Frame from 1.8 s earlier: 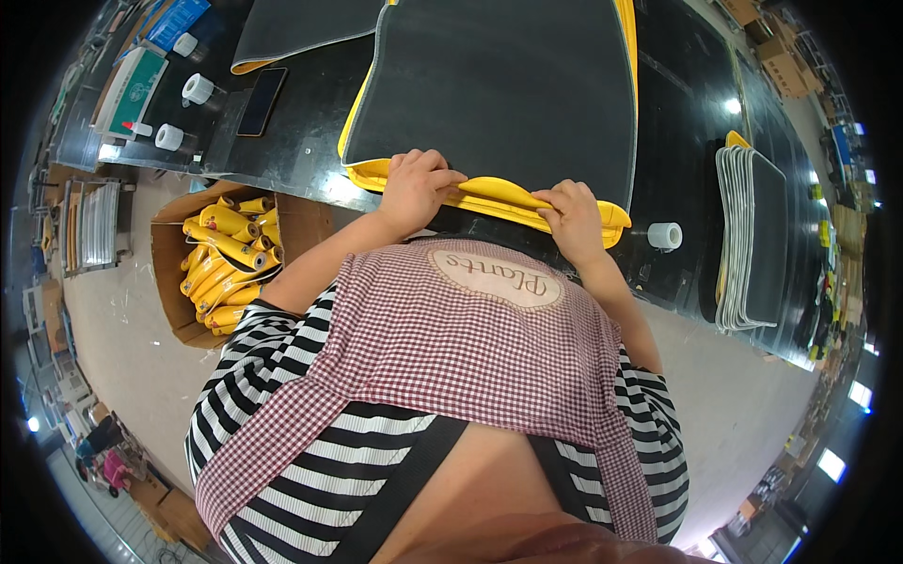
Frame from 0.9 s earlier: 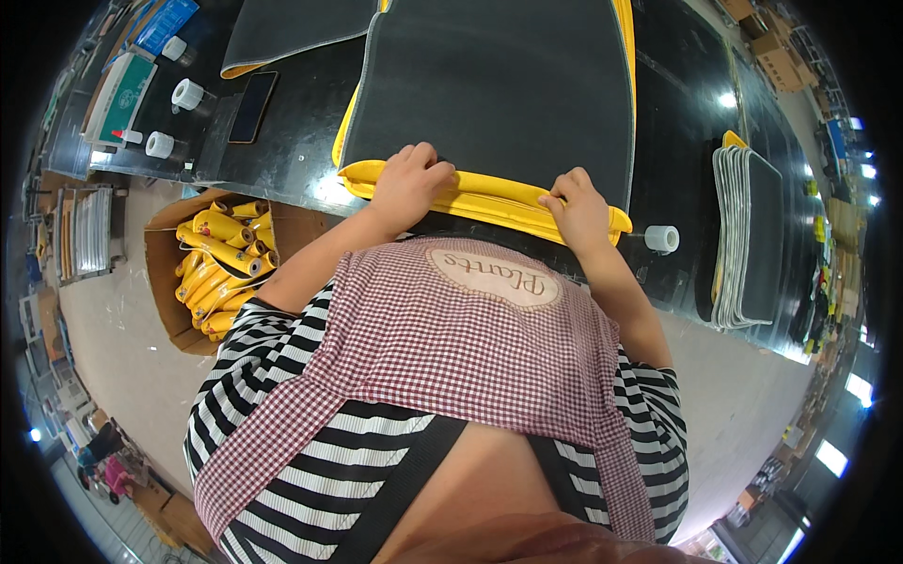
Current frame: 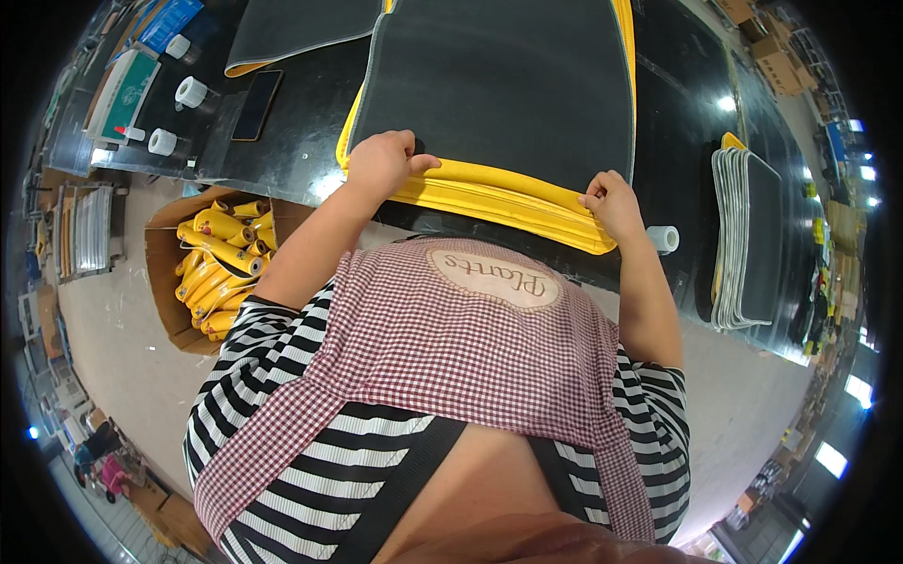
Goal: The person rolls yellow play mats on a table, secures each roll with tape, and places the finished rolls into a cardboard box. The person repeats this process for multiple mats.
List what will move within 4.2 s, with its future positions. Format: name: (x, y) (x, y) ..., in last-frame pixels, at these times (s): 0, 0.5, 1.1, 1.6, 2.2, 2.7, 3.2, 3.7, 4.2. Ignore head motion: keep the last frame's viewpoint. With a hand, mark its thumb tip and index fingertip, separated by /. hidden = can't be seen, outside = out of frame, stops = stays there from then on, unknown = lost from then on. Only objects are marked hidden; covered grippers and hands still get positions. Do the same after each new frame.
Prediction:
yellow play mat with grey backing: (498, 85) (502, 82) (498, 74) (501, 48) (511, 53) (494, 115) (492, 97) (511, 80) (527, 82)
left hand: (434, 162)/(401, 158) (422, 168)/(410, 160) (423, 173)/(433, 143) (479, 78)/(464, 50) (472, 94)/(459, 82) (426, 178)/(416, 154) (460, 124)/(452, 109) (447, 122)/(449, 84) (452, 124)/(453, 96)
right hand: (583, 201)/(592, 199) (585, 207)/(588, 198) (573, 210)/(579, 178) (578, 104)/(591, 83) (569, 115)/(576, 110) (539, 205)/(553, 192) (544, 187)/(559, 161) (526, 121)/(549, 92) (524, 140)/(544, 120)

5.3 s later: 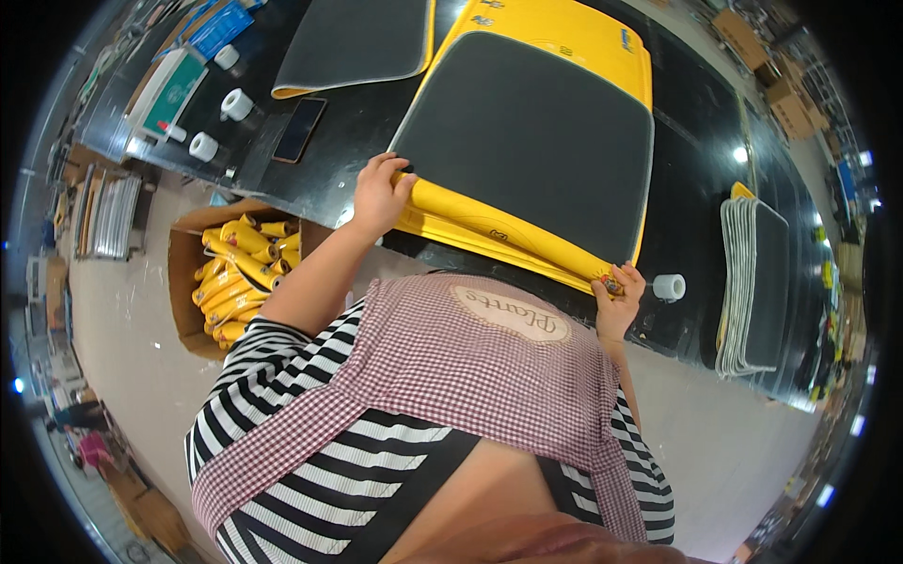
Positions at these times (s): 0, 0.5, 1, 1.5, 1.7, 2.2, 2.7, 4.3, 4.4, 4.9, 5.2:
yellow play mat with grey backing: (522, 176) (513, 164) (532, 135) (540, 116) (534, 134) (512, 192) (518, 207) (523, 192) (521, 193) stops
roll of clear tape: (669, 288) (669, 288) (669, 288) (669, 288) (669, 288) (669, 288) (669, 288) (669, 288) (669, 288) (664, 297) (668, 246)
left hand: (411, 178)/(403, 163) (459, 166)/(460, 142) (548, 141)/(545, 122) (525, 141)/(528, 113) (522, 165)/(518, 137) (428, 184)/(419, 167) (409, 177)/(401, 172) (513, 219)/(539, 177) (513, 220)/(538, 182) (514, 229)/(539, 193) (514, 231)/(539, 196)
right hand: (593, 283)/(612, 269) (568, 244)/(583, 215) (553, 193)/(580, 162) (562, 155)/(585, 135) (563, 170)/(582, 148) (634, 251)/(636, 245) (637, 270)/(636, 265) (546, 229)/(567, 194) (574, 224)/(587, 188) (672, 293)/(669, 283) (666, 240)/(663, 233)

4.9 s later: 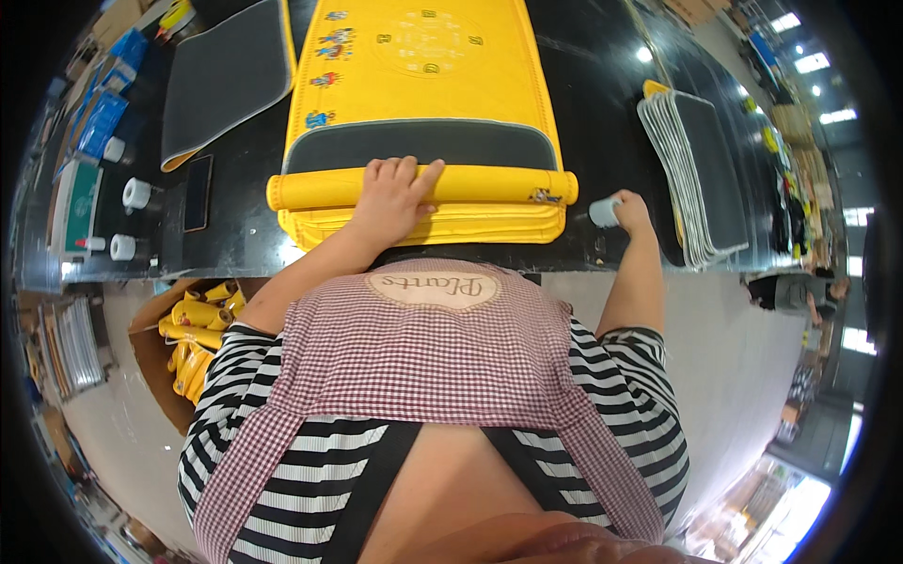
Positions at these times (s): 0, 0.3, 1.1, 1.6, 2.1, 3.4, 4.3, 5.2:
yellow play mat with grey backing: (423, 178) (415, 178) (414, 182) (414, 194) (408, 178) (410, 113) (415, 135) (414, 105)
roll of clear tape: (607, 211) (589, 165) (449, 185) (430, 230) (422, 198) (434, 132) (453, 94) (426, 136)
left hand: (427, 207)/(437, 163) (428, 209)/(438, 166) (451, 164)/(450, 156) (396, 152)/(390, 142) (393, 203)/(396, 163) (398, 135)/(398, 106) (413, 156)/(410, 154) (397, 118)/(401, 101)
right hand: (613, 206)/(607, 197) (586, 160)/(580, 154) (435, 175)/(438, 139) (437, 213)/(434, 149) (434, 191)/(435, 132) (432, 139)/(421, 112) (438, 99)/(427, 98) (421, 132)/(418, 109)

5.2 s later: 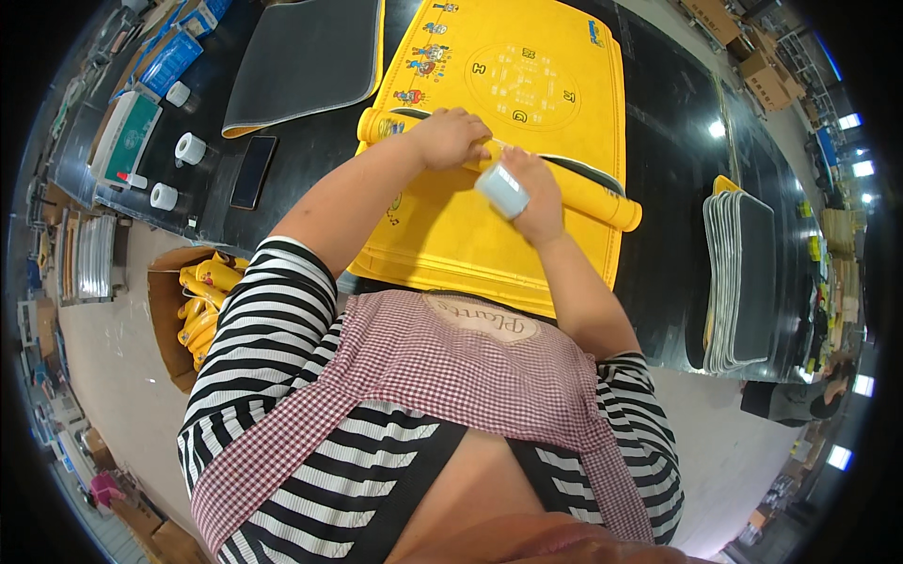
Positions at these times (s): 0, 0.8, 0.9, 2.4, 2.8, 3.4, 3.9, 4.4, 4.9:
yellow play mat with grey backing: (501, 162) (486, 224) (486, 223) (149, 332) (185, 339) (204, 402) stops
yellow play mat with grey backing: (505, 124) (505, 124) (505, 124) (505, 124) (505, 124) (499, 145) (489, 99) (424, 133) (527, 1)
roll of clear tape: (502, 192) (491, 286) (491, 294) (655, 292) (643, 314) (647, 305) stops
left hand: (476, 159)/(484, 141) (466, 237)/(467, 201) (467, 234)/(467, 198) (234, 240)/(209, 228) (184, 305)/(170, 343) (372, 211)/(348, 193) (464, 216)/(477, 190) (526, 252)/(525, 244) outside
right hand: (497, 184)/(500, 159) (491, 267)/(492, 232) (489, 274)/(490, 238) (665, 290)/(652, 302) (661, 308)/(642, 317) (654, 273)/(664, 266) (490, 155)/(478, 147) (400, 102)/(391, 93) outside

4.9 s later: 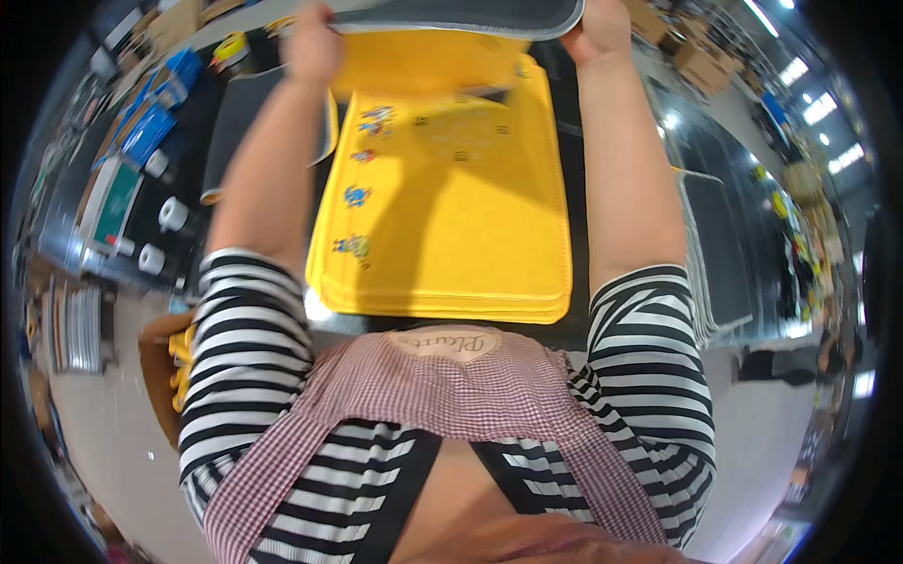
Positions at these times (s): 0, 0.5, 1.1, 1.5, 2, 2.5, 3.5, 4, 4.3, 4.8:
yellow play mat with grey backing: (444, 49) (422, 174) (434, 195) (425, 214) (419, 21) (455, 150) (450, 176) (443, 172) (441, 177) (443, 201)
left hand: (331, 34)/(335, 17) (382, 285)/(395, 279) (317, 298)/(334, 290) (316, 337)/(317, 327) outside (358, 244)/(365, 241) (356, 269)/(351, 272) (381, 257)/(391, 243) (401, 275)/(409, 250) (400, 298)/(410, 283)
right hand: outside (533, 231)/(531, 226) (544, 254)/(553, 233) (528, 298)/(521, 279) outside (553, 239)/(553, 216) (597, 283)/(573, 279) (513, 272)/(511, 248) (498, 279)/(495, 256) (496, 309)/(492, 295)

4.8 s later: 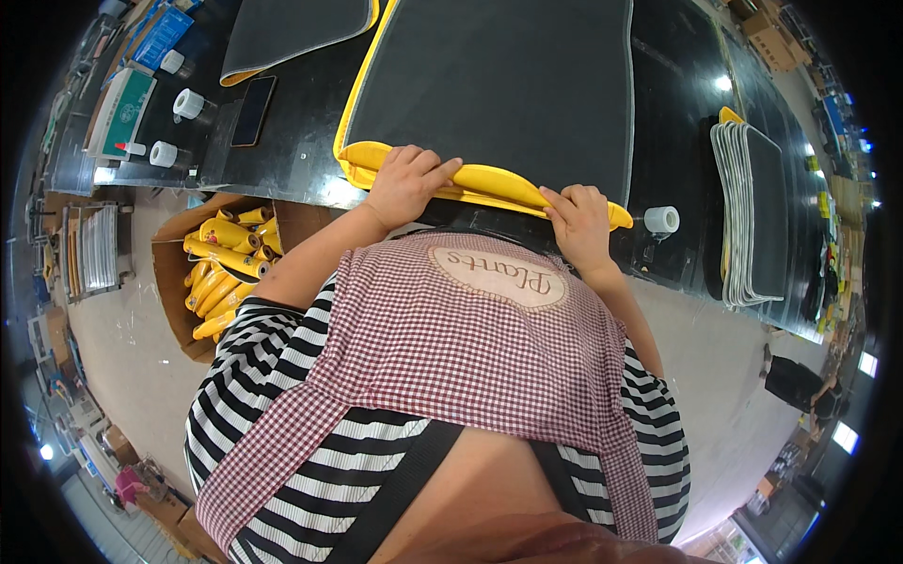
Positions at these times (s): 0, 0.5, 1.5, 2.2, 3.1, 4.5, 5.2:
yellow play mat with grey backing: (501, 85) (496, 91) (496, 92) (496, 86) (499, 77) (514, 36) (500, 62)
left hand: (443, 180)/(456, 165) (447, 185)/(453, 180) (448, 177)/(421, 166) (419, 158)/(400, 150) (414, 151)/(403, 143) (458, 89)/(458, 62) (441, 128)/(441, 104)
right hand: (549, 210)/(546, 192) (548, 213)/(541, 202) (559, 211)/(556, 201) (578, 203)/(586, 201) (592, 195)/(593, 188) (557, 130)/(578, 96) (551, 151)/(565, 131)

